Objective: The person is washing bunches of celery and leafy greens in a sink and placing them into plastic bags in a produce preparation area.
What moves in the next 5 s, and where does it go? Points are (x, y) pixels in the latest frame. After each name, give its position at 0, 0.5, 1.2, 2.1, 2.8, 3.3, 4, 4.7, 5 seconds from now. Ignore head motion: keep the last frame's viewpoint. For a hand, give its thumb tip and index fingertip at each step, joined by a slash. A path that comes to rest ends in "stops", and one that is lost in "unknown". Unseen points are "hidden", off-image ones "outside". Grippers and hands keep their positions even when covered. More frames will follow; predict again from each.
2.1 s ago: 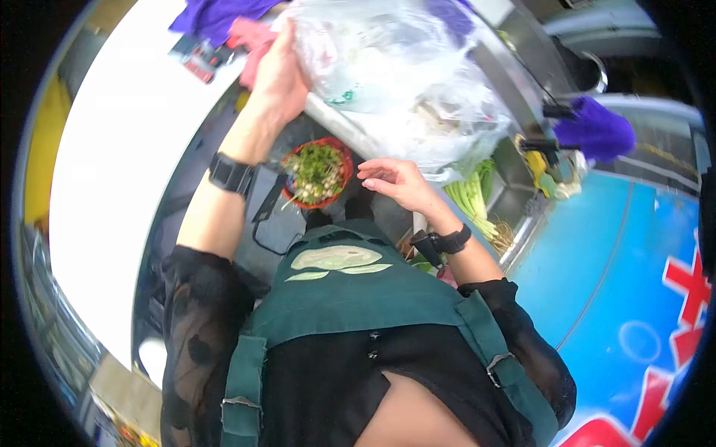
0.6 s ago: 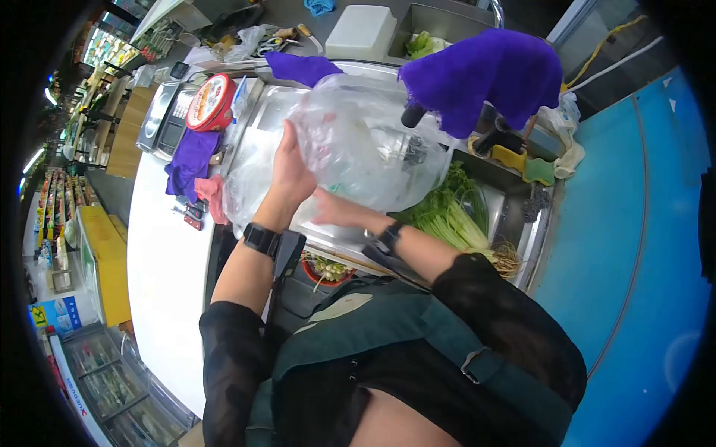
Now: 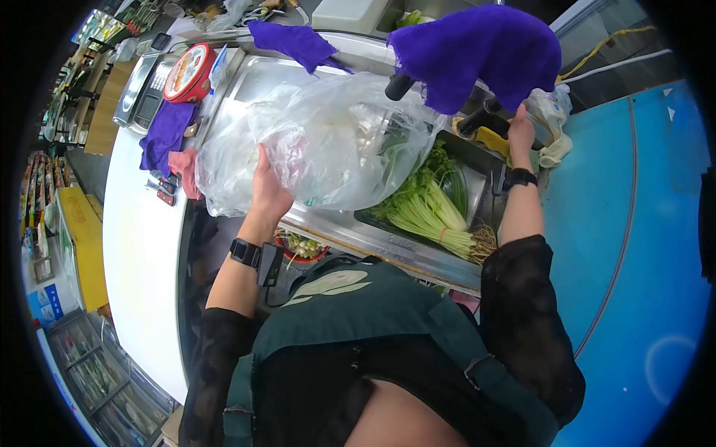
clear plastic bag with green print: (347, 143) (342, 140) (394, 151) (395, 129) (391, 129) (323, 106) (406, 136) (429, 138) (427, 141)
left hand: (262, 144)/(287, 134) (264, 141)/(293, 130) (303, 119)/(325, 114) (324, 113)/(322, 83) (319, 108)/(313, 71) (257, 90)/(256, 41) (361, 97)/(355, 59) (368, 107)/(365, 74) (365, 114)/(366, 86)
right hand: (519, 106)/(512, 121) (377, 124)/(403, 109) (468, 109)/(464, 102) (500, 107)/(488, 102) (495, 111)/(482, 106) (432, 111)/(423, 110) (469, 133)/(462, 133) (511, 137)/(515, 127) (501, 124)/(516, 110)

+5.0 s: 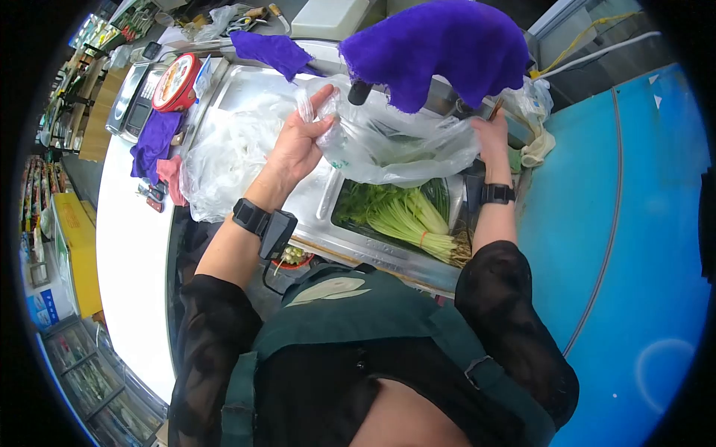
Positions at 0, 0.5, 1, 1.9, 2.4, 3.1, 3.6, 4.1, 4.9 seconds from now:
clear plastic bag with green print: (397, 143) (410, 179) (421, 201) (429, 173) (465, 169) (424, 184) (415, 209) (406, 205) (390, 209)
filled whitish plastic bag: (229, 159) (229, 159) (229, 159) (229, 159) (229, 159) (229, 159) (229, 159) (211, 139) (210, 126)
left hand: (330, 119)/(332, 91) (352, 173)/(355, 150) (430, 194)/(442, 184) (382, 154)/(393, 157) (410, 159)/(425, 157) (386, 168)/(402, 162) (301, 181)/(303, 167) (258, 125)/(258, 117) (320, 192)/(322, 146)
right hand: (477, 124)/(493, 109) (485, 160)/(479, 156) (472, 218)/(474, 190) (513, 184)/(508, 170) (592, 172)/(591, 142) (529, 183)/(520, 160) (531, 221)/(530, 202) (526, 226)/(527, 204) (496, 219)/(498, 197)

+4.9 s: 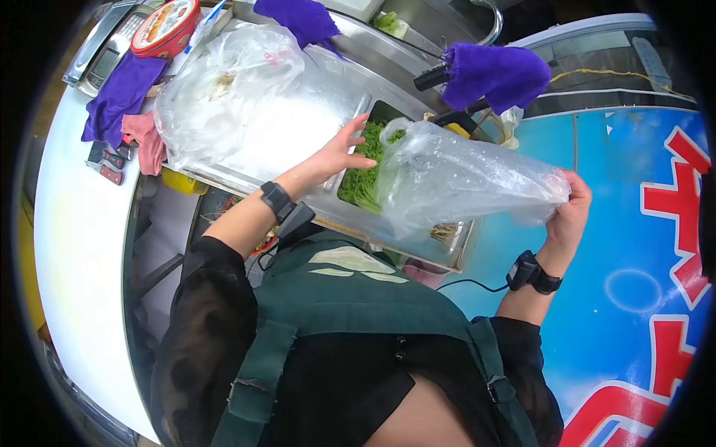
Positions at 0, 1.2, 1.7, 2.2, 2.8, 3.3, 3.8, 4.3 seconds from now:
clear plastic bag with green print: (464, 179) (308, 127) (297, 145) (278, 145) (285, 145) (287, 150) (279, 146) (282, 138)
left hand: (368, 161)/(368, 118) (198, 122)/(184, 116) (239, 146)/(242, 131) (156, 110)/(169, 100) (196, 115)/(210, 110) (232, 181)/(192, 145) (189, 178)/(188, 160) (213, 181)/(192, 143)
right hand: (547, 188)/(549, 177) (420, 78)/(416, 73) (351, 132)/(348, 120) (381, 103)/(372, 90) (320, 162)/(311, 142) (331, 152)/(323, 125) (336, 144)/(332, 124) (334, 108)/(327, 94)

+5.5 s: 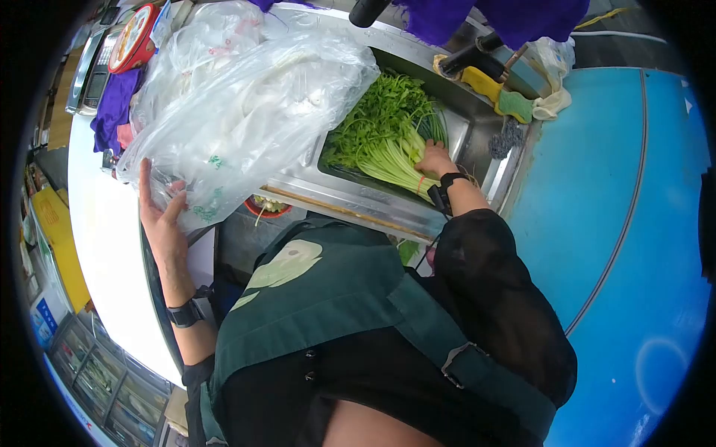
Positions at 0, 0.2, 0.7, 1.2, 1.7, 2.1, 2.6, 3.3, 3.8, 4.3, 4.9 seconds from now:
clear plastic bag with green print: (248, 123) (247, 124) (233, 134) (214, 147) (213, 147) (221, 146) (206, 163) (208, 155) (171, 177) (183, 181) (190, 183)
trimmed pale celery head: (414, 145) (416, 145) (464, 142) (485, 174) (490, 202) (481, 217) (439, 202) (204, 124) (263, 111) (261, 106) (274, 101)
left hand: (181, 198)/(152, 159) (182, 198)/(152, 160) (178, 196)/(147, 158) (178, 200)/(144, 161) (176, 201)/(140, 161) (174, 202)/(139, 160) (174, 207)/(134, 161) (164, 222)/(132, 171) (149, 235)/(104, 185) (176, 236)/(128, 195) (183, 231)/(136, 197)
right hand: (417, 168)/(432, 143) (421, 168)/(433, 140) (484, 177)/(494, 154) (503, 231)/(510, 217) (509, 254)/(500, 248) (481, 304)/(503, 265) (463, 313)/(466, 259) (263, 119)/(243, 92) (315, 92)/(292, 74) (217, 147)/(205, 142) (222, 150)/(207, 144)

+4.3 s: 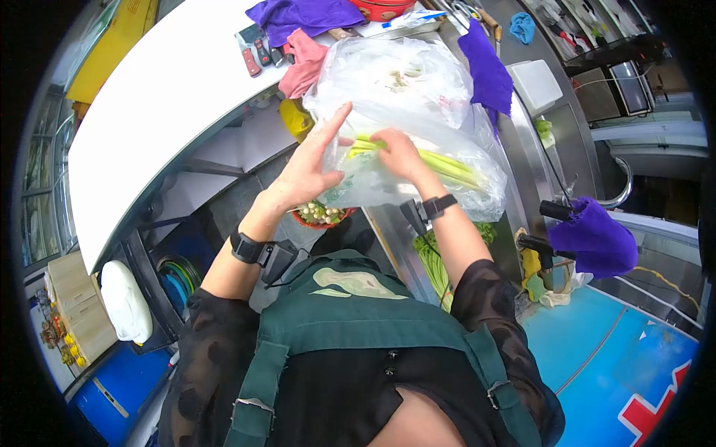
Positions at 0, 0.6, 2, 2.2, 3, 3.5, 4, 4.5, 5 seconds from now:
clear plastic bag with green print: (408, 162) (405, 168) (412, 172) (414, 167) (418, 168) (415, 167) (410, 168) (399, 165) (386, 161)
trimmed pale celery head: (423, 160) (430, 165) (405, 157) stops
trimmed pale celery head: hidden hidden (445, 266) (445, 266) (445, 266) (439, 269) (465, 276) (503, 281) (489, 235)
left hand: (335, 175)/(350, 103) (331, 176)/(342, 111) (339, 169)/(344, 114) (333, 170)/(338, 119) (345, 170)/(354, 127) (335, 174)/(342, 129) (338, 169)/(344, 126) (327, 166)/(332, 119) (329, 163)/(338, 100)
right hand: (382, 151)/(376, 137) (373, 154)/(369, 137) (446, 279)/(451, 273) (427, 297)/(447, 275) (436, 287)/(440, 279) (443, 283)/(443, 281) (460, 287)/(470, 272) (522, 321)/(530, 307) (524, 319)/(538, 285)

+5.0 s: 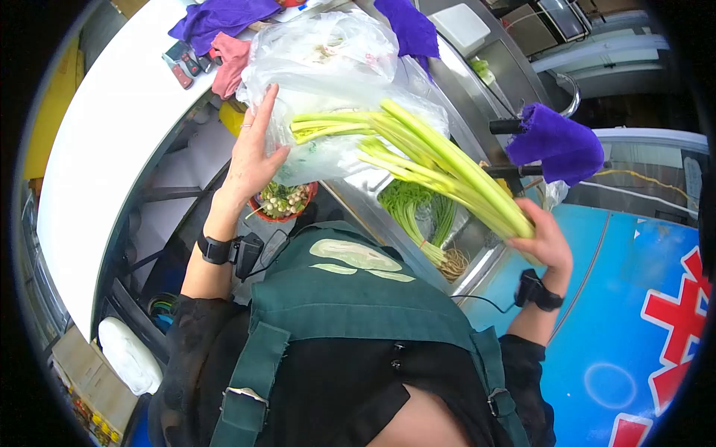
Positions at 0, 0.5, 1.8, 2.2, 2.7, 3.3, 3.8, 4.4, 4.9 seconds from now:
clear plastic bag with green print: (336, 129) (319, 104) (357, 106) (379, 116) (380, 125) (379, 118) (372, 120) (364, 107) (354, 104)
trimmed pale celery head: (453, 173) (323, 120) (370, 110) stops
bunch of dark green garlic scapes: (443, 218) (443, 218) (443, 218) (443, 218) (442, 211) (506, 202) (558, 190) (373, 105) (345, 103)
left hand: (281, 147)/(275, 84) (247, 136)/(236, 70) (283, 133)/(282, 66) (305, 137)/(295, 84) (316, 144)/(306, 98) (307, 133)/(303, 82) (291, 122)/(303, 82) (301, 137)/(324, 70) (269, 131)/(270, 67)
right hand: (511, 243)/(515, 207) (386, 138)/(379, 109) (370, 122)/(373, 110) (447, 206)/(454, 204) (434, 224)/(438, 219) (512, 226)/(522, 217) (584, 254)/(600, 237) (397, 110)/(387, 91) (407, 118)/(418, 99)

